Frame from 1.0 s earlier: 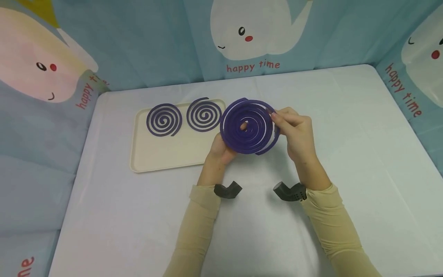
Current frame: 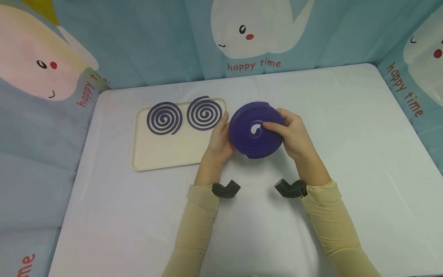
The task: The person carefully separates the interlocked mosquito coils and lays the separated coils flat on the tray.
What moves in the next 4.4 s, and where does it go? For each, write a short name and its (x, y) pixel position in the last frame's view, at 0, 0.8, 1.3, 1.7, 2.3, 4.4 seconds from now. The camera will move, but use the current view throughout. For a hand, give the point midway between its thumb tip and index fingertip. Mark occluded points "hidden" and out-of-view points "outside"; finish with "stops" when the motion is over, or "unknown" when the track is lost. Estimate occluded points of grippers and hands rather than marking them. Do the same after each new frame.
purple spiral mosquito coil: (256, 130) (261, 123) (266, 123) (255, 130) (249, 128) (237, 119)
purple spiral mosquito coil: (256, 130) (261, 124) (266, 123) (255, 130) (249, 128) (237, 119)
left hand: (229, 120) (244, 123) (242, 122) (237, 129) (234, 128) (220, 123)

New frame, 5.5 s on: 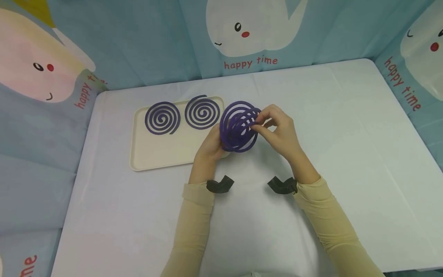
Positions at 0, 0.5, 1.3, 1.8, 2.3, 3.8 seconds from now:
purple spiral mosquito coil: (242, 126) (244, 131) (247, 138) (250, 140) (251, 141) (250, 135)
purple spiral mosquito coil: (239, 129) (240, 133) (246, 137) stops
left hand: (226, 127) (226, 129) (229, 129) (235, 137) (238, 133) (229, 133)
right hand: (251, 124) (254, 122) (252, 133) (255, 135) (258, 140) (259, 124)

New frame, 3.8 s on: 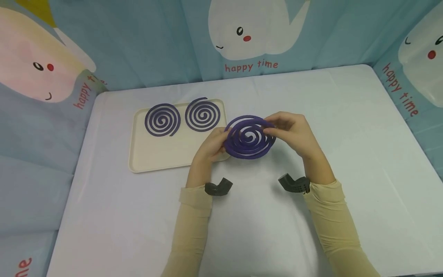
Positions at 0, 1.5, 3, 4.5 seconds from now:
purple spiral mosquito coil: (251, 138) (253, 140) (260, 133) (268, 121)
purple spiral mosquito coil: (248, 137) (251, 139) (256, 132) (250, 128)
left hand: (230, 136) (239, 132) (235, 129) (252, 141)
right hand: (261, 127) (251, 137) (258, 127) (267, 115)

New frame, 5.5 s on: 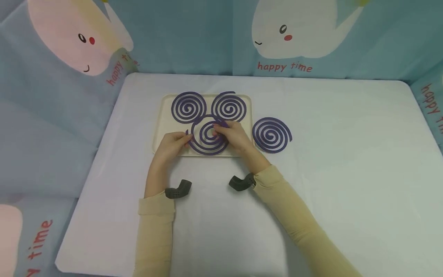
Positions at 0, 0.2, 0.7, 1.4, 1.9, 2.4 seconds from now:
purple spiral mosquito coil: hidden (195, 138) (185, 139) stops
purple spiral mosquito coil: (271, 135) (271, 135) (271, 135) (270, 135) (271, 135) (262, 137)

